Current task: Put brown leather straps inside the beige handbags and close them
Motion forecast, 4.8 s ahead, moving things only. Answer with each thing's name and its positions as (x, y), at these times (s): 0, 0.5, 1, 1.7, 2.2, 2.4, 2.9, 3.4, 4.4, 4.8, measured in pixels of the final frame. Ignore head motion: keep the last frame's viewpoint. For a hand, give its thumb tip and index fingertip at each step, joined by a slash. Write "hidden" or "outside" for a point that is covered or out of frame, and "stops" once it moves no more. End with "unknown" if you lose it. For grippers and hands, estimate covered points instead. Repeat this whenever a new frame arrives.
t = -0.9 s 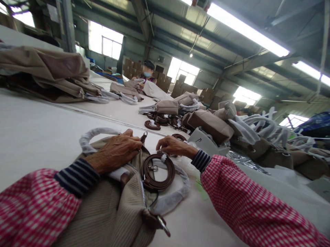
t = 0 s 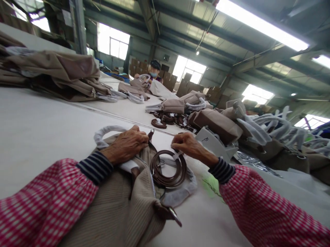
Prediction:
coiled brown leather strap: (169, 168) (165, 168) (164, 169) (163, 171) (161, 170) (162, 170) (160, 168) stops
left hand: (147, 144)/(141, 150) (144, 142)/(143, 146) (143, 142)/(143, 146) (141, 144)/(144, 148) (140, 144)/(143, 148) (137, 147)/(143, 149) (137, 145)/(141, 148) (133, 144)/(135, 147) (134, 146)/(133, 148) (139, 145)/(134, 149)
right hand: (170, 147)/(169, 149) (156, 146)/(156, 149) (153, 150)/(154, 153) (147, 150)/(150, 154) (145, 151)/(147, 154) (145, 151)/(146, 154) (145, 150)/(146, 152) (145, 149)/(144, 153) (141, 147)/(143, 151) (145, 148)/(144, 149)

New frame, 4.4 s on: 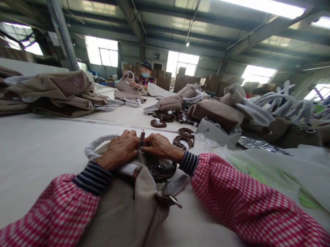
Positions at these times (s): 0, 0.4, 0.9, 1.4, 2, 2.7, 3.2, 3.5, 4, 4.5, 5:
beige ribbed handbag: (130, 201) (129, 201) (134, 179) (133, 179) (129, 200) (131, 180) (131, 175) (131, 176) (131, 179) stops
left hand: (136, 148)/(136, 151) (141, 147)/(138, 151) (146, 143)/(146, 145) (141, 146)/(145, 143) (148, 143)/(149, 147) (147, 144)/(148, 146) (146, 137)/(146, 144) (146, 139)/(145, 145) (143, 144)/(147, 144) stops
right hand: (144, 149)/(146, 152) (146, 149)/(146, 150) (145, 149)/(144, 149) (147, 143)/(147, 147) (160, 132)/(159, 133) (153, 138)/(156, 142) (145, 133)/(150, 140) (145, 134)/(148, 143) (142, 138)/(147, 146) stops

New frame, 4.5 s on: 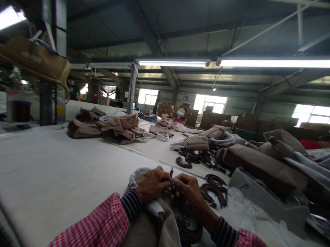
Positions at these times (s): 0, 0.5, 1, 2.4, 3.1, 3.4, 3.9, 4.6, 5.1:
beige ribbed handbag: (153, 226) (153, 224) (155, 210) (157, 205) (158, 209) (157, 214) outside (149, 242) (150, 245)
coiled brown leather strap: (187, 223) (186, 223) (183, 215) (181, 209) (181, 213) (185, 217) (184, 217) (175, 211) (174, 216)
left hand: (171, 184)/(172, 186) (170, 185)/(171, 187) (171, 183)/(170, 189) (171, 182)/(167, 189) (172, 182)/(169, 189) (172, 183)/(170, 190) (167, 192)/(172, 196) (155, 186)/(153, 198) (155, 190)/(161, 209)
right hand: (172, 178)/(173, 187) (171, 180)/(174, 186) (171, 177)/(174, 185) (171, 177)/(174, 185) (171, 177)/(174, 185) (172, 178)/(174, 184) (173, 176)/(175, 181) (175, 226)/(180, 236) (174, 228)/(176, 232)

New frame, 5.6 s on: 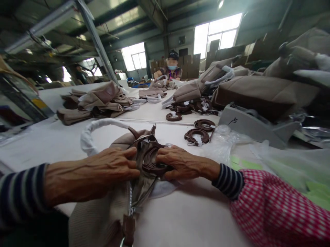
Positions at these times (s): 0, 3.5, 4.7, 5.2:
beige ribbed handbag: hidden (93, 191) (112, 174) (111, 173)
coiled brown leather strap: (155, 160) (118, 168) hidden hidden
right hand: (161, 181)/(160, 170) (131, 178)/(125, 178) (108, 201)/(110, 187) (108, 201)/(110, 187)

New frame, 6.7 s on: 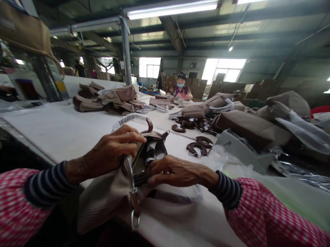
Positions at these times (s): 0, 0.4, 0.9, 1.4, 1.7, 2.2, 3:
beige ribbed handbag: (121, 182) (118, 177) (117, 183) (117, 173) (120, 173) (117, 172) (116, 170)
left hand: (133, 147)/(132, 158) (126, 143)/(127, 153) (128, 146)/(139, 151) (117, 142)/(134, 146) (123, 138)/(128, 141) (120, 134)/(121, 138) (117, 137)/(140, 144)
right hand: (147, 181)/(155, 187) (131, 178)/(128, 175) (136, 169)/(136, 164) (138, 168)/(136, 160) (133, 169)/(137, 165) (132, 182)/(137, 179) (139, 157)/(133, 158)

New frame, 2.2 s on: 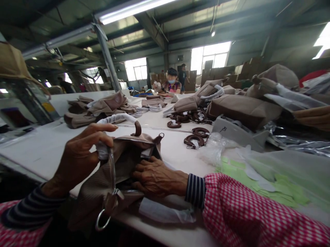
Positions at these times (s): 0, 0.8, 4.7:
beige ribbed handbag: (113, 182) (112, 179) (124, 188)
left hand: (108, 144)/(110, 148) (105, 147)/(130, 149) (126, 148)/(124, 158)
right hand: (132, 187)/(138, 184) (135, 162)/(129, 164) (162, 170)/(160, 174)

